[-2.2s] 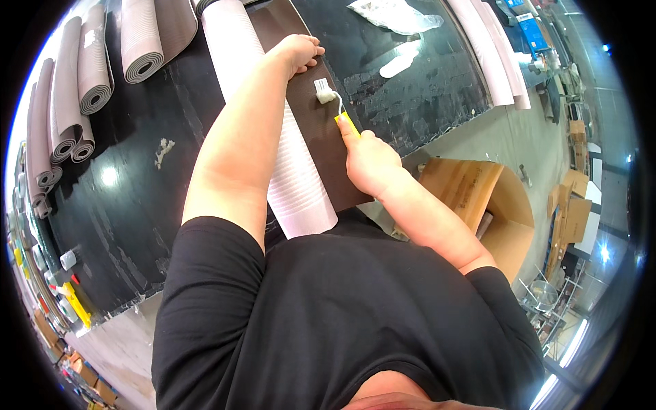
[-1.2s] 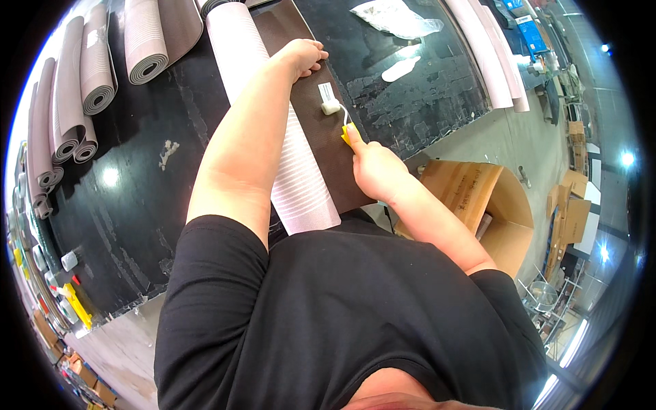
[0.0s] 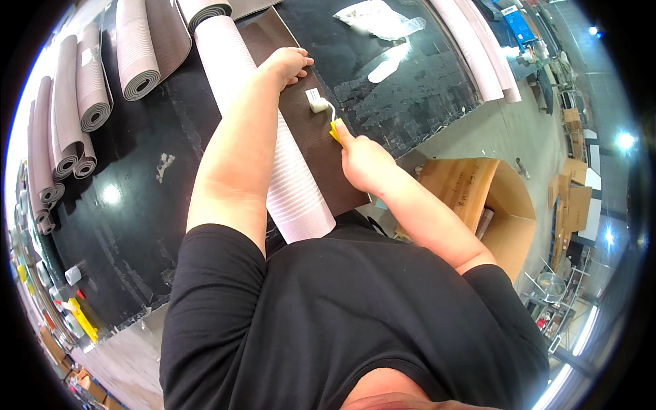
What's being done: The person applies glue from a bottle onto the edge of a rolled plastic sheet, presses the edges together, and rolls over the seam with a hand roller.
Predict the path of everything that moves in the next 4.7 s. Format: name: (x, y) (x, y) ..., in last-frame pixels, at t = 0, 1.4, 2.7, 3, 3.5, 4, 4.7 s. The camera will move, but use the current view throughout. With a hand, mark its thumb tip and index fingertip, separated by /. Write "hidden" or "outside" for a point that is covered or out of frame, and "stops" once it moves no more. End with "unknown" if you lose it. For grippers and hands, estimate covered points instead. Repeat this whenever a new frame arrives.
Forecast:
yellow-handled hand roller: (335, 128) (435, 132) (449, 72) (449, 71) (447, 70) (452, 73) (452, 73)
rolled pink and brown mat with label: (284, 133) (270, 121) outside outside outside outside outside
rolled pink and brown mat: (468, 46) (468, 46) (468, 46) (468, 46) (468, 46) (466, 36) (465, 22)
left hand: (306, 61)/(306, 54) (286, 48)/(290, 37) outside outside outside outside (248, 52)/(209, 32)
right hand: (346, 151)/(342, 125) (427, 153)/(444, 128) (442, 87)/(452, 74) (443, 91)/(456, 75) (444, 91)/(454, 76) (473, 69)/(488, 56) (496, 70)/(499, 49)

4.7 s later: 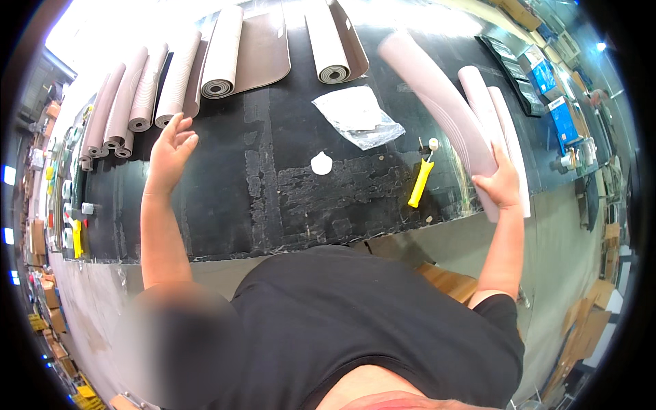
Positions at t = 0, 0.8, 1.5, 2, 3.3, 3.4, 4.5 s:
rolled pink and brown mat: (453, 113) (238, 164) (244, 186) (248, 194) (258, 173) (253, 175) (235, 182)
small white label: hidden hidden hidden hidden (273, 174) (262, 187) (278, 201)
left hand: (193, 138)/(183, 116) (229, 209)/(198, 182) (224, 208)/(203, 188) (247, 198)/(243, 185) (293, 183)/(299, 170) (289, 179)/(297, 167) (266, 200)/(274, 188)
right hand: (481, 175)/(494, 147) (251, 123)/(228, 122) (285, 192)/(282, 164) (303, 195)/(295, 190) (268, 180)/(273, 177) (260, 193)/(263, 190) (282, 206)/(285, 202)

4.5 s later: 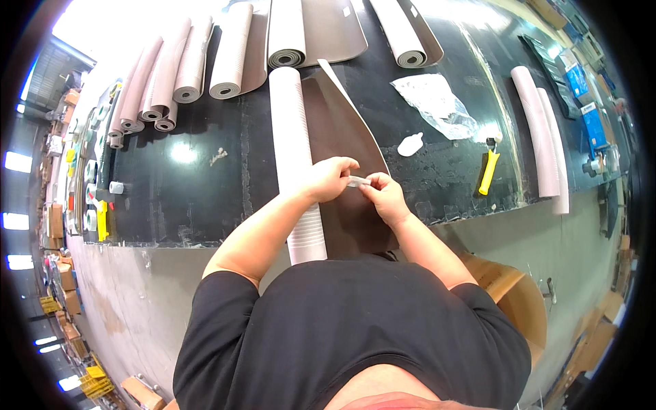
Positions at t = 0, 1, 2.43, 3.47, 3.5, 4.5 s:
rolled pink and brown mat: (310, 159) (319, 167) (324, 169) stops
white glue bottle: (410, 146) (410, 146) (382, 181) (381, 145) (385, 147) (391, 149)
small white label: (358, 181) (367, 138) (377, 119) stops
left hand: (348, 180)/(354, 167) (365, 139)/(368, 139) (374, 123)/(379, 125) stops
right hand: (361, 187)/(363, 183) (410, 158)/(438, 140) (398, 177)/(379, 172) (404, 140)/(379, 136) (406, 144)/(381, 140) (379, 153)/(381, 147)

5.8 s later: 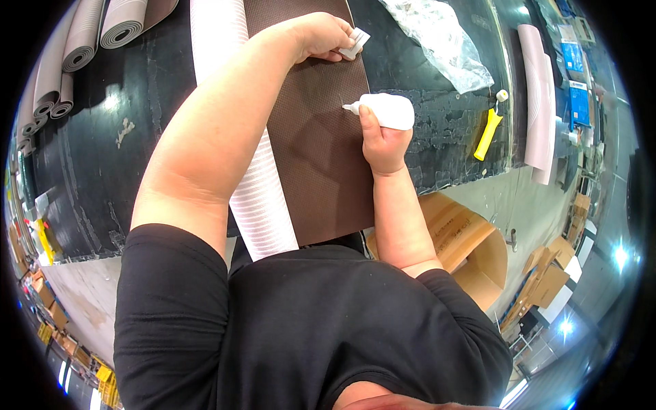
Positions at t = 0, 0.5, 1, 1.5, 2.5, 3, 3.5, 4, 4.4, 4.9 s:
white glue bottle: (385, 111) (392, 115) (384, 106) (395, 109) (394, 119) (398, 128) (391, 126) (402, 126) (393, 116) (390, 120)
right hand: (362, 107)/(365, 103) (368, 111)/(369, 107) (361, 103)/(364, 96) (370, 102)/(373, 97) (368, 113)/(372, 112) (373, 121)/(370, 119) (364, 121)/(367, 118) (378, 117)/(376, 113) (370, 108)/(369, 103) (368, 113)/(366, 109)

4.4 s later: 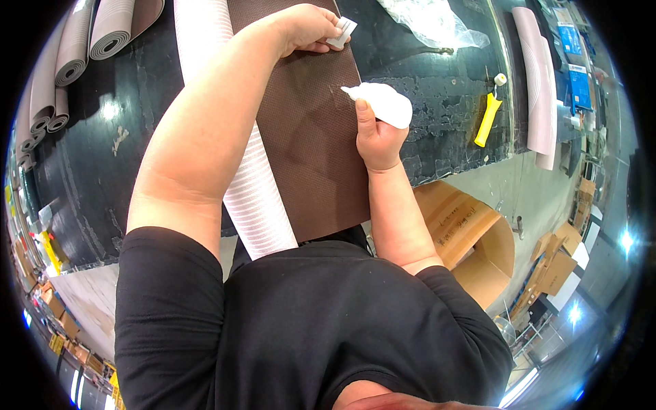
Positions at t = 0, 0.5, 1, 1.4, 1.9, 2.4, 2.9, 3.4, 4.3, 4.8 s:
rolled pink and brown mat: (262, 120) (262, 120) (261, 121) (263, 120) (265, 119) (279, 114) (280, 113) (279, 114) (269, 115) (254, 117)
white glue bottle: (383, 104) (381, 108) (386, 108) (387, 107) (429, 99) (425, 95) hidden hidden (428, 89) (428, 89)
small white label: (342, 32) (343, 32) (342, 31) (344, 31) (340, 33) (345, 34) (346, 34) (346, 32) (343, 29) (333, 107)
left hand: (341, 32)/(346, 36) (342, 30)/(346, 36) (342, 31)/(345, 36) (342, 32)/(347, 35) (342, 34)/(347, 35) (343, 34)/(350, 38) (347, 35)/(349, 35) (346, 30)/(348, 30) (342, 25)/(346, 25) (331, 112)/(335, 110)
right hand: (361, 98)/(360, 93) (359, 103)/(358, 99) (363, 102)/(362, 96) (359, 100)/(361, 94) (430, 94)/(417, 90) (439, 103)/(443, 100) (426, 103)/(424, 81) (417, 91)/(416, 84) (337, 136)/(338, 132) (341, 122)/(339, 118)

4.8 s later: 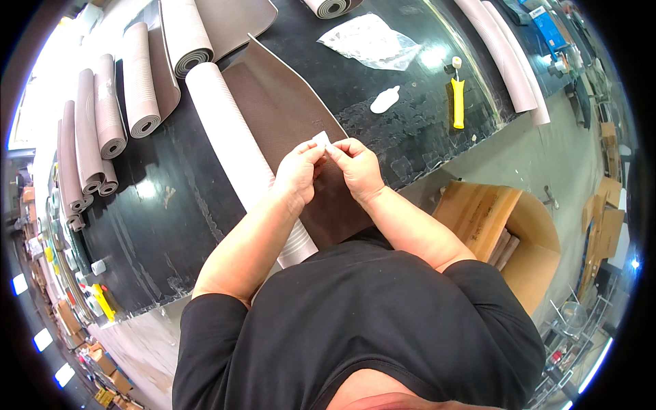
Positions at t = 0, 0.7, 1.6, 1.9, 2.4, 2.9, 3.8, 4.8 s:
yellow-handled hand roller: (458, 95) (458, 95) (458, 95) (458, 95) (458, 95) (458, 95) (458, 95) (356, 151)
rolled pink and brown mat: (266, 162) (273, 165) (273, 167) (273, 167) (273, 167) (273, 167) (276, 161) (282, 152)
small white label: (322, 140) (321, 136) (325, 131) (324, 131) (324, 132) (325, 130) (320, 127) (320, 127)
left hand: (321, 144)/(324, 142) (316, 130)/(311, 131) (319, 124)/(314, 124) (319, 124)/(313, 122) (317, 124)/(312, 121) (318, 123)/(313, 120) (301, 104)/(318, 101) (321, 99)/(327, 96)
right hand: (330, 149)/(329, 147) (337, 155)/(340, 149) (331, 156)/(327, 139) (329, 156)/(328, 139) (328, 156)/(328, 139) (328, 156)/(326, 141) (367, 138)/(370, 122) (375, 183)/(372, 147)

